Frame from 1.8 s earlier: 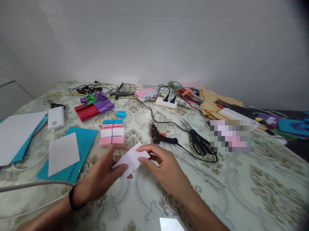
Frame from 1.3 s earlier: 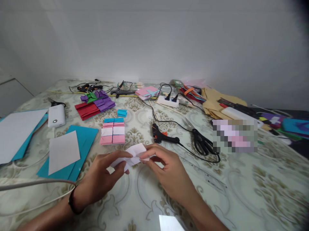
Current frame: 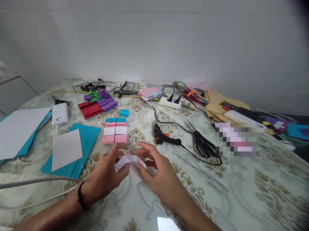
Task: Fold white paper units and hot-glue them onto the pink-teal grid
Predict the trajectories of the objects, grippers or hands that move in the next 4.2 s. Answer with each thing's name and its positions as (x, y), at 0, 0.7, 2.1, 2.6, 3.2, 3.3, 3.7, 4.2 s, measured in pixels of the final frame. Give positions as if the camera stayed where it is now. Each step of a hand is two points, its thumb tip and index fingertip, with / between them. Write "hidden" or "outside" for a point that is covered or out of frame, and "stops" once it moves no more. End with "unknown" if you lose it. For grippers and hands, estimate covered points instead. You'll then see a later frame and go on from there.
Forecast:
white folded paper: (131, 164) (129, 167) (134, 165) (140, 180) (147, 191) (148, 188) (146, 184) (147, 182)
left hand: (127, 162)/(128, 151) (129, 168)/(129, 168) (127, 160)/(131, 155) (122, 170)/(133, 166) (131, 193)/(135, 173) (122, 181)/(135, 166) (138, 180)/(139, 172) (141, 179)/(142, 171)
right hand: (139, 163)/(135, 144) (138, 168)/(128, 163) (134, 170)/(127, 163) (139, 175)/(138, 157) (141, 171)/(142, 166) (143, 169)/(143, 165) (135, 173)/(136, 167) (133, 168)/(137, 169)

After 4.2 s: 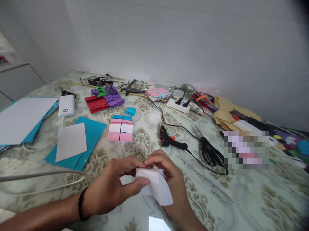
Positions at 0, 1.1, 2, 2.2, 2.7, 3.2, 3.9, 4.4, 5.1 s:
white folded paper: (154, 184) (149, 169) (141, 170) (139, 168) (138, 165) (139, 173) (138, 166) (136, 174) (138, 176)
left hand: (147, 181)/(148, 172) (141, 159)/(136, 168) (137, 158)/(136, 163) (136, 157)/(135, 162) (137, 157)/(136, 159) (137, 159)/(132, 169) (138, 162)/(136, 164) (139, 165)/(132, 176) (139, 171)/(126, 179)
right hand: (140, 169)/(145, 169) (152, 167)/(146, 159) (144, 160)/(143, 166) (144, 159)/(144, 165) (145, 158)/(145, 165) (145, 162)/(146, 171) (142, 162)/(145, 172) (142, 164)/(143, 174) (143, 163)/(141, 169)

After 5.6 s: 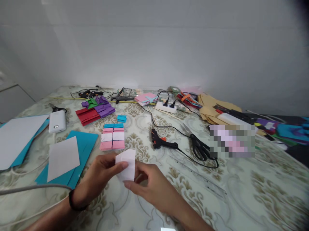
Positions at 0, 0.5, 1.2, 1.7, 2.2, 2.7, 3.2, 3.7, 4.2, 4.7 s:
white folded paper: (127, 165) (124, 163) (124, 163) (121, 169) (127, 180) (133, 188) (131, 187) (125, 197) (122, 191) (134, 179)
left hand: (129, 163)/(127, 169) (132, 168)/(129, 168) (129, 168)/(129, 181) (122, 164)/(123, 177) (130, 169)/(124, 184) (130, 170)/(127, 184) (130, 173)/(130, 182) (131, 180)/(131, 188) (125, 174)/(123, 182) (131, 172)/(128, 175)
right hand: (127, 179)/(130, 177) (131, 169)/(134, 173) (138, 159)/(140, 172) (133, 184)/(125, 177) (132, 176)/(133, 171) (130, 173)/(133, 177) (132, 173)/(134, 177) (134, 182)/(134, 184) (139, 185)/(139, 183) (131, 170)/(135, 176)

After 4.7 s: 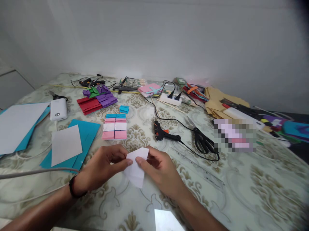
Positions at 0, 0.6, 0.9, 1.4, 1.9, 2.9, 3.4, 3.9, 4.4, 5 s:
white folded paper: (136, 167) (131, 152) (134, 153) (129, 147) (137, 171) (134, 174) (134, 171) (131, 176) (130, 185) (131, 172)
left hand: (133, 161)/(130, 164) (135, 160)/(133, 156) (137, 163)/(135, 159) (130, 154)/(126, 153) (134, 158)/(128, 171) (131, 157)/(134, 165) (132, 158)/(134, 164) (130, 160)/(130, 169) (131, 166)/(130, 175) (132, 159)/(131, 167)
right hand: (134, 159)/(137, 164) (134, 163)/(131, 165) (135, 170)/(131, 171) (148, 156)/(151, 159) (134, 158)/(135, 159) (144, 166)/(132, 165) (135, 161)/(132, 158) (136, 161)/(136, 171) (132, 167)/(136, 175) (139, 157)/(137, 159)

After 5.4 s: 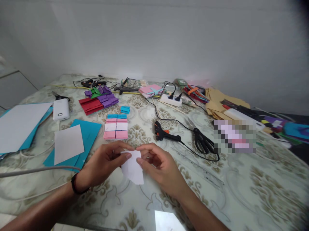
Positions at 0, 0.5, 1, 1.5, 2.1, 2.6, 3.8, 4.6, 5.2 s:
white folded paper: (132, 166) (134, 164) (135, 165) (131, 174) (131, 157) (134, 159) (131, 159) (132, 168) (132, 168)
left hand: (132, 154)/(134, 152) (131, 153)/(132, 148) (132, 156)/(133, 162) (133, 159)/(132, 166) (130, 147)/(125, 149) (134, 160)/(133, 147) (132, 155)/(132, 161) (135, 159)/(133, 163) (134, 159)/(133, 164)
right hand: (136, 158)/(135, 151) (137, 156)/(137, 149) (138, 156)/(138, 156) (136, 159)/(137, 165) (127, 176)/(120, 167) (130, 171)/(127, 171) (135, 159)/(140, 164) (136, 160)/(138, 167) (137, 161)/(139, 169)

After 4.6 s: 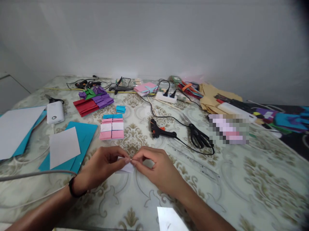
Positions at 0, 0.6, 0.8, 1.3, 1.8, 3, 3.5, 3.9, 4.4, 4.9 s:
white folded paper: (127, 167) (128, 167) (128, 170) (129, 159) (128, 159) (128, 154) (126, 153) (128, 158) (129, 163) (128, 164)
left hand: (130, 158)/(129, 162) (129, 159)/(129, 163) (130, 161)/(128, 166) (130, 158)/(120, 156) (130, 155)/(129, 149) (129, 158)/(126, 147) (128, 157)/(124, 145) (130, 162)/(128, 151) (131, 166)/(131, 155) (131, 168)/(132, 156)
right hand: (132, 159)/(134, 166) (132, 159)/(135, 168) (131, 160)/(134, 167) (129, 159)/(132, 159) (131, 159)/(128, 156) (129, 160)/(135, 159) (128, 159)/(135, 166) (129, 159)/(138, 166) (133, 152)/(141, 172) (131, 156)/(137, 169)

